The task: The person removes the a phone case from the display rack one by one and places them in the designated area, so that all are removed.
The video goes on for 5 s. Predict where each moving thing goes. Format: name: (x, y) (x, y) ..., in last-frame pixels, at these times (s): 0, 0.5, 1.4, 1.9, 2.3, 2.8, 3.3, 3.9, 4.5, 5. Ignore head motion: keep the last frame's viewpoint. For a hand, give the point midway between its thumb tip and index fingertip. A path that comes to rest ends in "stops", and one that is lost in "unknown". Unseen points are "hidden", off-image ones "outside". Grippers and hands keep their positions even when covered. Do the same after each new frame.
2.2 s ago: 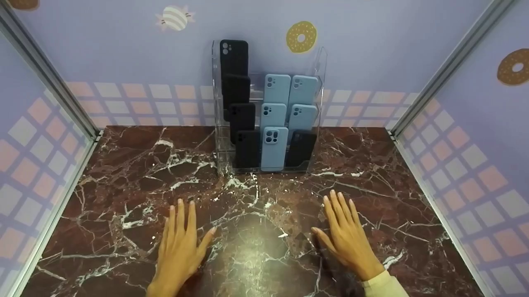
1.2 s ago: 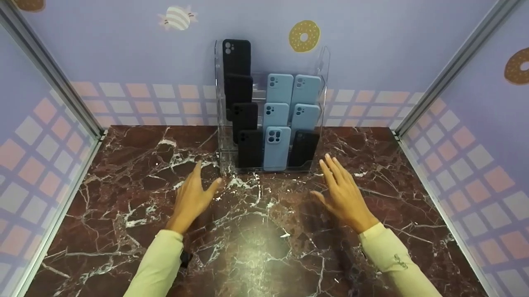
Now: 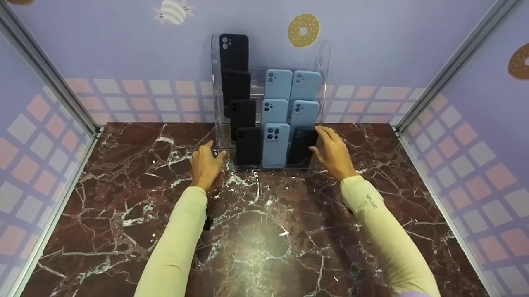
black phone case: (302, 146) (301, 146) (300, 148) (309, 139) (302, 153) (281, 186) (267, 200) (258, 206) stops
left hand: (216, 142) (218, 145) (216, 153) stops
right hand: (311, 134) (309, 131) (311, 131) (320, 123) (311, 135) (286, 163) (272, 173) (262, 178) stops

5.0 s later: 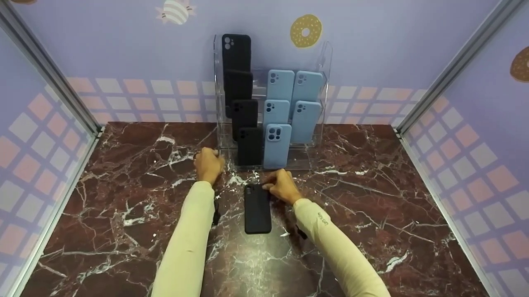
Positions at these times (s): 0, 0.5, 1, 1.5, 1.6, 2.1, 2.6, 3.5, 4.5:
blue phone case with large camera cutout: (277, 146) (277, 146) (277, 146) (277, 146) (277, 146) (276, 147) (275, 145) (284, 149) (289, 197)
right hand: (261, 181) (269, 160) (283, 132) (287, 123) (286, 123) (286, 125) (285, 124) (295, 127) (297, 169)

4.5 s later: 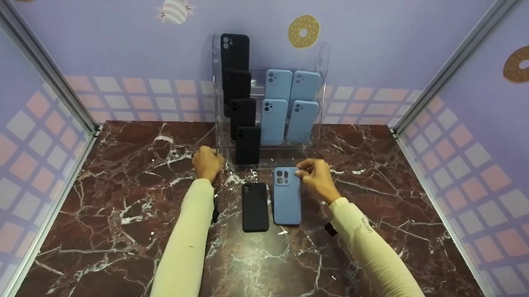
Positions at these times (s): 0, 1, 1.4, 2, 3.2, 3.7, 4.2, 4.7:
blue phone case with large camera cutout: (287, 196) (280, 205) stops
right hand: (294, 167) (285, 176) (281, 176) (281, 178) (267, 137) (256, 129) stops

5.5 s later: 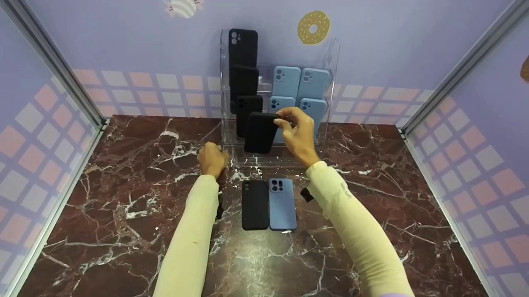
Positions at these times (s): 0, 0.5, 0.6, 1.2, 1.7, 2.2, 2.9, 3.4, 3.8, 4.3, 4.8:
black phone case: (261, 133) (288, 143) (294, 147) (319, 172) (320, 191) (315, 200) (309, 204) stops
right hand: (274, 115) (300, 123) (306, 126) (329, 148) (327, 164) (320, 174) (312, 178) (311, 179) (311, 180) (316, 168) (326, 131)

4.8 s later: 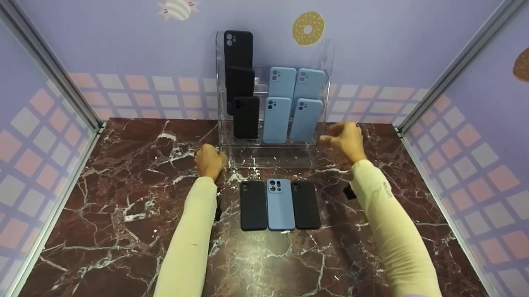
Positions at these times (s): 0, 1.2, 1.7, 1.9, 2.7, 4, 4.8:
light blue phone case: (306, 120) (304, 122) (308, 117) (311, 111) (310, 134) (338, 192) (331, 202)
right hand: (323, 130) (316, 104) (323, 101) (326, 97) (327, 117) (342, 166) (333, 177)

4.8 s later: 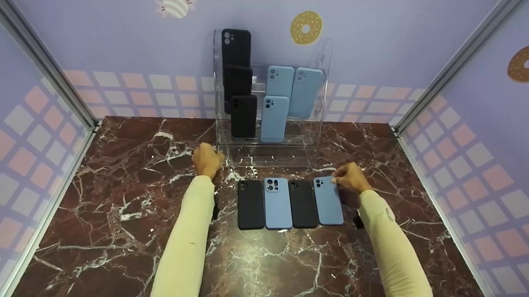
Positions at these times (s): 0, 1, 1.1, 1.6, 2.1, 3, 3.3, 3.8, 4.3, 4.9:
right hand: (330, 177) (327, 171) (326, 167) (311, 144) (291, 121) (278, 105) (279, 101) (284, 104) (287, 104) (296, 105)

